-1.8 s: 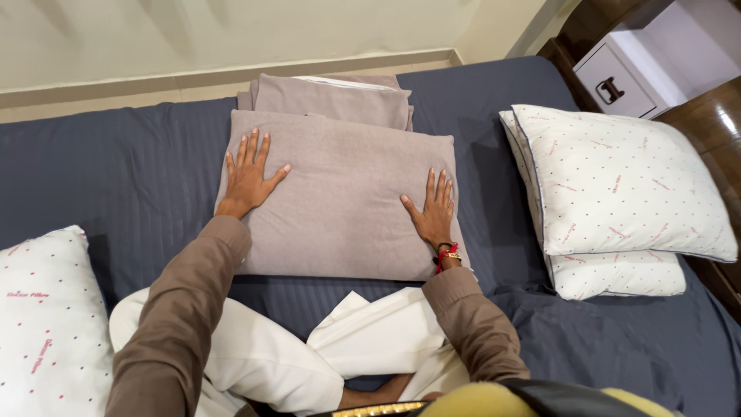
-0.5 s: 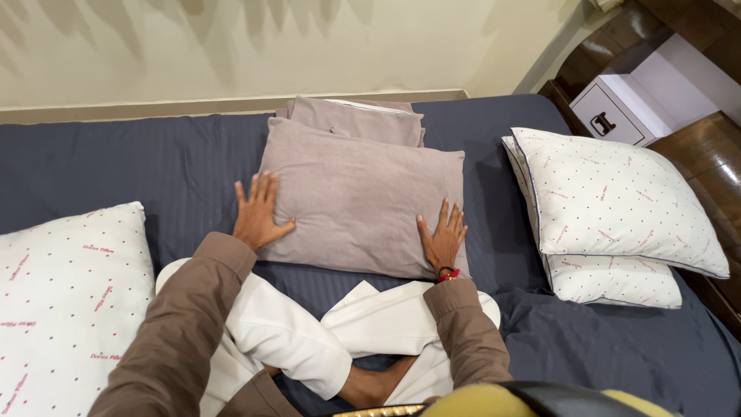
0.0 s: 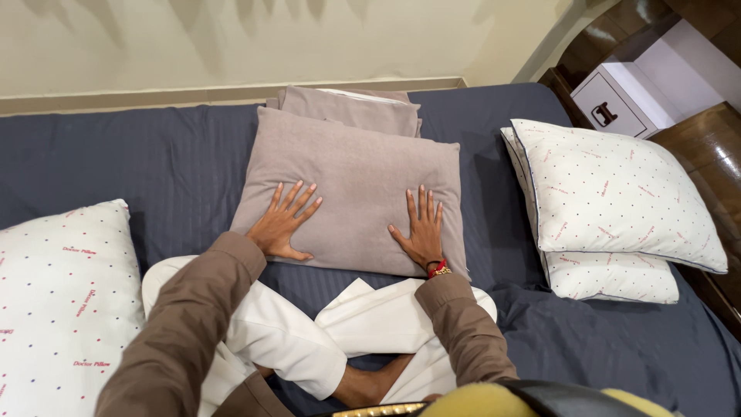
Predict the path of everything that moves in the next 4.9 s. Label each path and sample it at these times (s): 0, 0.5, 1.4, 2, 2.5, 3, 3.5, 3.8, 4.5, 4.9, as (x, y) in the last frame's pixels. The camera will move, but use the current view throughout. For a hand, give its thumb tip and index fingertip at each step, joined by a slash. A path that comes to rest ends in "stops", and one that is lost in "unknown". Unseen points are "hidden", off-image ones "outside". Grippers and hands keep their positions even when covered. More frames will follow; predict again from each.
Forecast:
left hand: (311, 259)/(321, 201) (325, 272)/(346, 235) (323, 229)/(321, 195) (313, 217)/(302, 185) (352, 173)/(338, 140) (346, 172)/(333, 137) (316, 164)/(293, 134) (316, 166)/(292, 134) (278, 191)/(249, 189) (266, 178)/(248, 170)
right hand: (389, 228)/(409, 192) (363, 268)/(361, 228) (393, 228)/(405, 199) (399, 223)/(420, 196) (373, 172)/(394, 146) (374, 175)/(394, 147) (389, 179)/(414, 152) (389, 183)/(414, 155) (432, 224)/(466, 219) (430, 224)/(447, 227)

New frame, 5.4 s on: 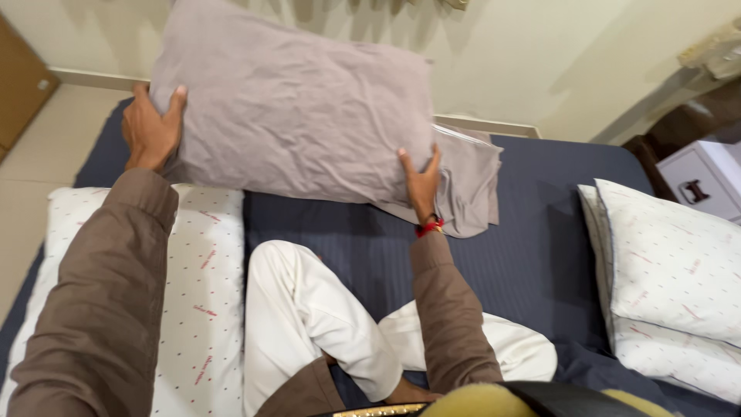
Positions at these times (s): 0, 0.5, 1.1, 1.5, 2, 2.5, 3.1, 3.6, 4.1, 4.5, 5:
pillow in taupe cover: (295, 114) (250, 155) stops
white dotted pillow: (171, 310) (171, 310) (171, 310) (107, 346) (359, 324) (430, 339) (418, 346) (440, 354) (415, 352) (376, 323) (416, 314)
left hand: (182, 96)/(149, 87) (221, 208)/(202, 203) (234, 236)/(222, 205) (227, 227)/(228, 211) (480, 409)/(528, 397) (442, 271)/(417, 245) (412, 272)/(374, 259) (406, 312)/(367, 331) (395, 308)/(358, 305) (367, 264)/(336, 238) (404, 268)/(395, 275)
right hand: (401, 155)/(428, 146) (334, 229)/(335, 202) (355, 268)/(356, 239) (353, 263)/(354, 235) (446, 259)/(428, 249) (541, 295)/(531, 287) (477, 277)/(502, 256) (433, 251)/(443, 219) (437, 251)/(456, 227) (468, 260)/(480, 269) (493, 212)/(505, 212)

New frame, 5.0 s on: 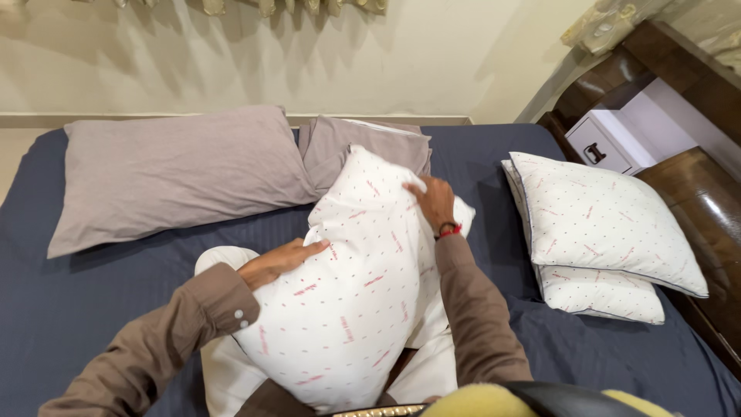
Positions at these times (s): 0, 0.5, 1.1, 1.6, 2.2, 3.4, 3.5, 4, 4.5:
white dotted pillow: (345, 284) (367, 327) (367, 328) (367, 328) (357, 315) (350, 311) stops
left hand: (326, 244)/(325, 255) (319, 330)/(283, 332) (381, 253)/(376, 228) (375, 249)/(366, 222) (328, 218)/(308, 217) (328, 212)/(315, 218) (325, 210)/(301, 211) (367, 240)/(358, 217) (365, 245)/(355, 216)
right hand: (403, 186)/(416, 185) (379, 232)/(382, 219) (395, 242)/(415, 229) (393, 245)/(413, 230) (402, 226)/(425, 234) (409, 229)/(423, 234) (414, 226)/(431, 228) (370, 235)/(378, 217) (366, 241)/(376, 223)

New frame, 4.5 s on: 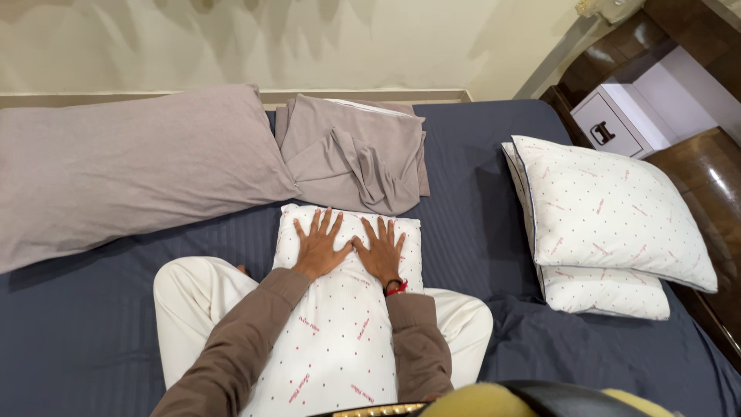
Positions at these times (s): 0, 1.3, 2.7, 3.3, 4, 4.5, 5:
taupe pillowcase: (353, 153) (348, 154) (398, 185) (402, 219) (392, 212) (399, 203) (369, 200)
left hand: (352, 246)/(340, 214) (349, 248)/(335, 221) (375, 156)/(391, 153) (309, 220)/(304, 212) (375, 253)/(382, 246) (319, 201)/(322, 187) (320, 139)/(313, 144)
right hand: (353, 242)/(364, 220) (377, 197)/(382, 192) (459, 216)/(460, 199) (347, 248)/(348, 223) (400, 263)/(400, 250) (470, 251)/(456, 239) (473, 148)/(470, 157)

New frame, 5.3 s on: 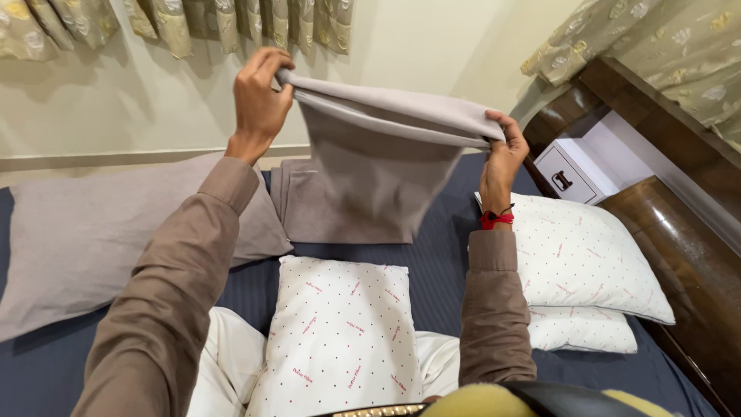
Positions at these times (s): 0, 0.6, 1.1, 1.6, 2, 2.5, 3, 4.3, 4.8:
white dotted pillow: (342, 347) (342, 347) (342, 347) (326, 402) outside outside outside (323, 406) (344, 396)
taupe pillowcase: (380, 156) (343, 227) (341, 229) (339, 236) (339, 236) (339, 236) (336, 224) (339, 211) (341, 209)
left hand: (284, 81)/(289, 67) (276, 276)/(273, 268) (273, 278)/(269, 270) (304, 305)/(267, 297) (328, 348)/(315, 341) (350, 325)/(331, 294) (291, 296)/(297, 290) (306, 271)/(308, 261) (354, 251)/(355, 242)
right hand: (489, 129)/(489, 117) (416, 288)/(413, 270) (414, 287)/(421, 276) (386, 303)/(389, 307) (406, 350)/(415, 352) (419, 302)/(433, 295) (400, 333)/(430, 320) (358, 314)/(387, 285) (363, 318)/(392, 288)

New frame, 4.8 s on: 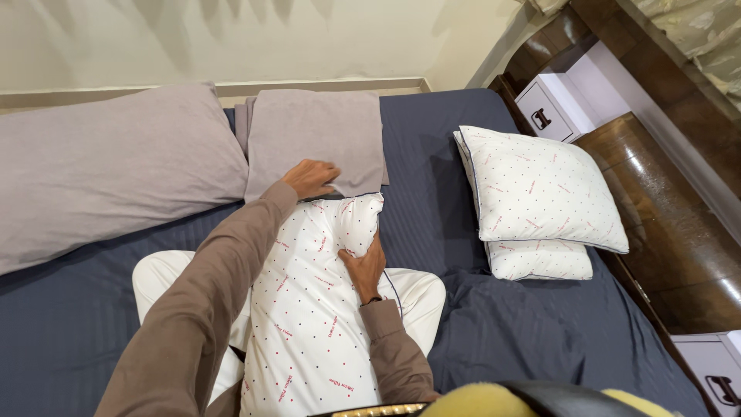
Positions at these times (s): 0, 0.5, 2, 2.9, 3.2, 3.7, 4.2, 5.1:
white dotted pillow: (313, 310) (314, 313) (317, 321) (313, 312) (301, 317) (299, 323) (298, 324) (308, 312)
taupe pillowcase: (315, 141) (313, 146) (322, 149) (319, 155) (309, 157) (303, 161) (303, 162) (308, 157)
left hand: (331, 187)/(331, 178) (343, 190)/(345, 187) (373, 218)/(375, 210) (261, 204)/(255, 198) (268, 201)/(260, 194) (252, 213)/(247, 204) (266, 210)/(266, 201) (264, 211)/(257, 205)
right hand: (339, 251)/(368, 222) (335, 244)/(361, 225) (351, 229)/(368, 218) (364, 234)/(377, 227) (279, 235)/(290, 217) (275, 235)/(283, 211) (275, 234)/(273, 214) (272, 224)/(278, 205)

